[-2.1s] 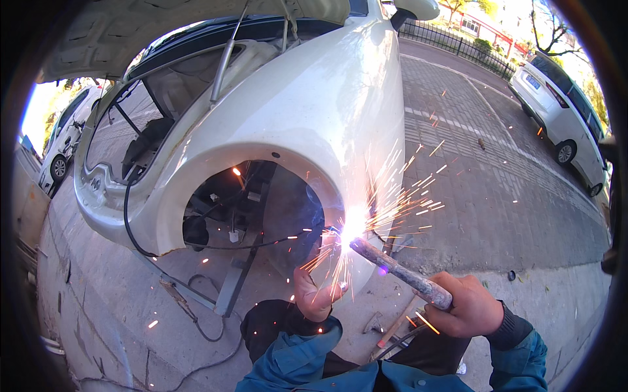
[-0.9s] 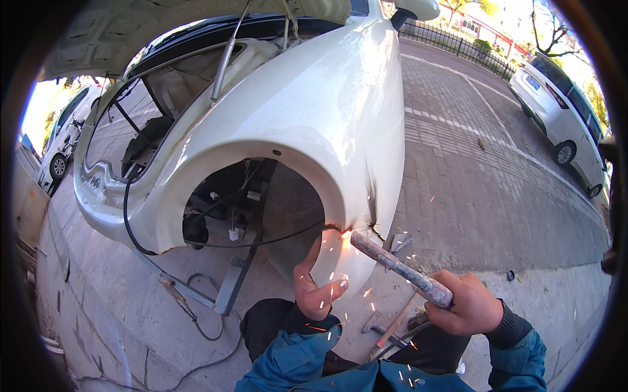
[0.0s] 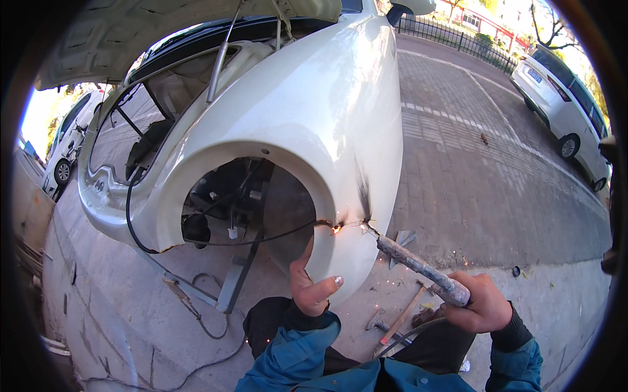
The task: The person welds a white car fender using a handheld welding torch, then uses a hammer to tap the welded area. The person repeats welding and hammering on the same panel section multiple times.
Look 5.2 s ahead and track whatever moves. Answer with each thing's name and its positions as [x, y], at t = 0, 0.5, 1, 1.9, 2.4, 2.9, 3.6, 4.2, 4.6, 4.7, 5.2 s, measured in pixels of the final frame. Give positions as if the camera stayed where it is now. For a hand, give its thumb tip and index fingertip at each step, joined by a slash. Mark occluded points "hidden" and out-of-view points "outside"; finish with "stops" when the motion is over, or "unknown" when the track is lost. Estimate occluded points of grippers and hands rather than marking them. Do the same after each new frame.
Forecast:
welding torch with cable: [444, 284] [435, 290] [463, 262] [465, 296] [411, 365] [294, 362] [290, 337] [285, 327] [293, 325] stops
left hand: [334, 281]/[334, 232] [330, 282]/[336, 243] [298, 304]/[284, 252] [280, 369]/[281, 346] [197, 223]/[210, 182] [258, 150]/[255, 113] [273, 124]/[260, 112] stops
right hand: [447, 311]/[441, 291] [442, 313]/[435, 294] [451, 287]/[446, 270] [451, 304]/[449, 300] [400, 384]/[407, 374] [257, 377]/[296, 388] [264, 339]/[287, 365] [258, 327]/[277, 361] [270, 323]/[287, 357] stops

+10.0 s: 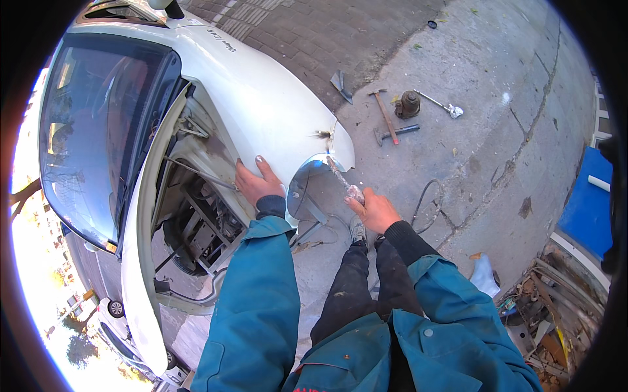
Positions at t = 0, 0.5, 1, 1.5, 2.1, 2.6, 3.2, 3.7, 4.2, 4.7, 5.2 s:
welding torch with cable: [352, 191] [381, 200] [425, 202] [416, 179] [398, 174] [361, 155] stops
claw hammer with wooden handle: [387, 117] [387, 117] [387, 117] [387, 117] [387, 117] [387, 120] [384, 111] [399, 160] [366, 179] [361, 179] [351, 185]
left hand: [259, 159]/[238, 160] [260, 159]/[239, 160] [259, 159]/[239, 160] [244, 169]/[229, 165] [265, 167]/[220, 159] [245, 167]/[220, 151] [273, 157]/[240, 144] [277, 147]/[246, 137] [276, 143]/[245, 132] [276, 143]/[245, 133] [272, 146]/[242, 136]
right hand: [347, 201]/[365, 203] [381, 210]/[395, 203] [423, 212]/[436, 208] [420, 195]/[429, 188] [408, 178]/[412, 175] [396, 136]/[401, 130] [388, 116]/[389, 118] [402, 165]/[402, 161] [371, 187]/[373, 180] [366, 182]/[370, 176] [366, 183]/[372, 178]

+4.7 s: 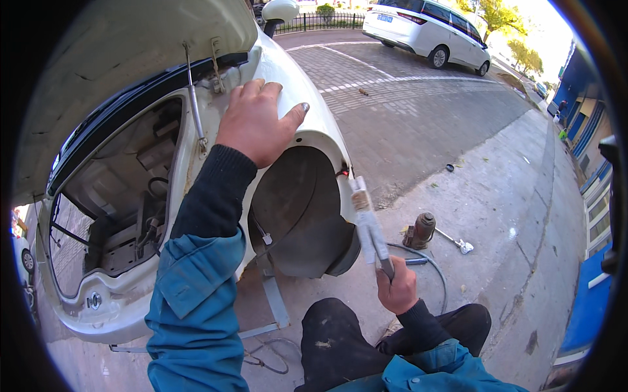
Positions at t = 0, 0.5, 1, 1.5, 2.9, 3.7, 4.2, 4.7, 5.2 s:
welding torch with cable: [372, 239] [372, 239] [372, 239] [372, 239] [372, 239] [372, 239] [372, 239] [379, 208] [372, 214]
claw hammer with wooden handle: [379, 245] [367, 248] [380, 239] [381, 257] [365, 288] [387, 307] [393, 307] stops
hammer with dark metal handle: [412, 262] [412, 262] [412, 262] [412, 262] [412, 262] [412, 262] [398, 261] [393, 275] [393, 275]
left hand: [300, 108]/[273, 87] [292, 108]/[267, 87] [290, 108]/[266, 88] [290, 108]/[266, 87] [292, 105]/[268, 86] [287, 105]/[264, 88] [264, 98]/[238, 79] unknown
right hand: [376, 268]/[384, 260] [377, 268]/[389, 258] [385, 262]/[398, 251] [386, 266]/[402, 260] [368, 305]/[377, 298] [392, 313]/[397, 307] [398, 269]/[395, 265] [389, 258]/[388, 251] [385, 263]/[388, 265]

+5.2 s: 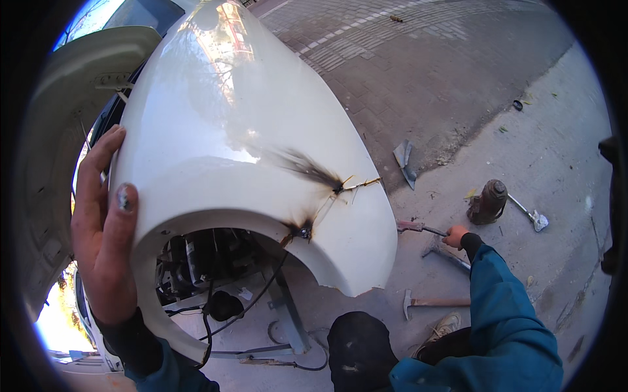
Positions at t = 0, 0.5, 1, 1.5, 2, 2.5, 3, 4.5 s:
welding torch with cable: [406, 226] [542, 181] outside hidden hidden hidden outside outside
left hand: [130, 195]/[116, 134] [165, 163]/[144, 121] [172, 148]/[155, 108] [174, 141]/[159, 106] unknown
right hand: [445, 239]/[449, 240] [557, 224]/[554, 229] [561, 273]/[564, 262] unknown

